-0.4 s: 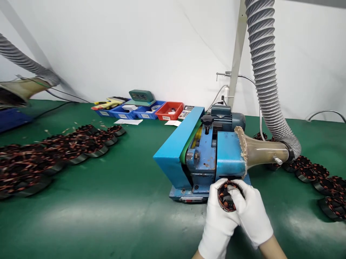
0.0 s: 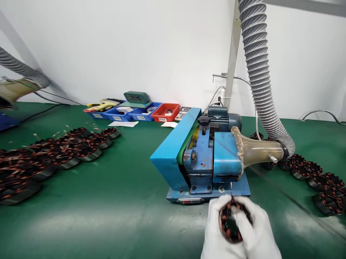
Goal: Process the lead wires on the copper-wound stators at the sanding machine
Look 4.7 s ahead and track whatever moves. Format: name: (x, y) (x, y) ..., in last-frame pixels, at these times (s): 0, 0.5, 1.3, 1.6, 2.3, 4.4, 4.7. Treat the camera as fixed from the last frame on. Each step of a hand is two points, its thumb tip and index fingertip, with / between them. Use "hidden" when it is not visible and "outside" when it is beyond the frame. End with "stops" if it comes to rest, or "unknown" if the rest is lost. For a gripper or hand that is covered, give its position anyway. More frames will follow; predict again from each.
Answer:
copper-wound stator: (235, 222) (237, 252) (233, 253) (226, 202) (232, 212) (236, 246) (244, 248)
left hand: (240, 211)/(229, 199) (229, 236)/(232, 221) (244, 256)/(233, 224) (232, 203)/(219, 188) (237, 217)/(223, 195) (227, 219)/(247, 230) (243, 233)/(239, 215)
right hand: (236, 206)/(229, 199) (239, 242)/(227, 215) (254, 202)/(252, 205) (224, 190)/(220, 186) (230, 198)/(223, 194) (275, 212)/(265, 211) (244, 221)/(242, 212)

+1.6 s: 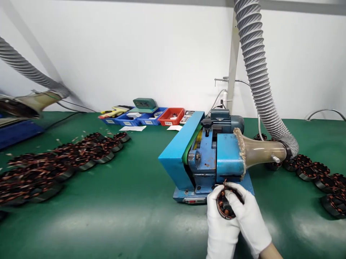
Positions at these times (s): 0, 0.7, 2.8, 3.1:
copper-wound stator: (229, 203) (235, 212) (239, 244) (246, 245)
left hand: (235, 204)/(222, 189) (241, 218)/(227, 196) (230, 218)/(250, 229) (245, 232)/(242, 214)
right hand: (227, 191)/(223, 187) (233, 199)/(227, 195) (274, 210)/(266, 210) (245, 218)/(244, 210)

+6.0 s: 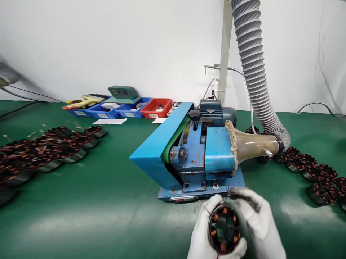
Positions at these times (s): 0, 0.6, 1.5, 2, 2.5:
copper-wound stator: (224, 229) (225, 194) (233, 246) (231, 244) (228, 243)
left hand: (220, 205)/(226, 212) (235, 193)/(224, 181) (220, 221)/(223, 215) unknown
right hand: (235, 200)/(233, 191) (224, 189)/(220, 181) unknown

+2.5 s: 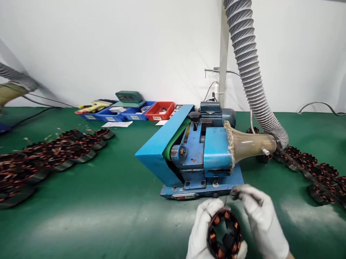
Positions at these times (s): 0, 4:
copper-wound stator: (264, 157) (260, 213)
right hand: (240, 192)/(236, 188) (260, 225)/(252, 209)

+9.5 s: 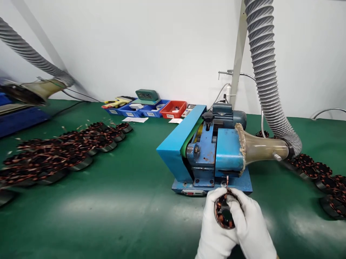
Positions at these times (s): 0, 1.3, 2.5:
copper-wound stator: (228, 211) (229, 187) (235, 258)
left hand: (235, 210)/(222, 192) (240, 193)/(228, 179) (234, 248)/(238, 235)
right hand: (232, 198)/(224, 190) (232, 180)/(224, 182) (238, 230)/(235, 243)

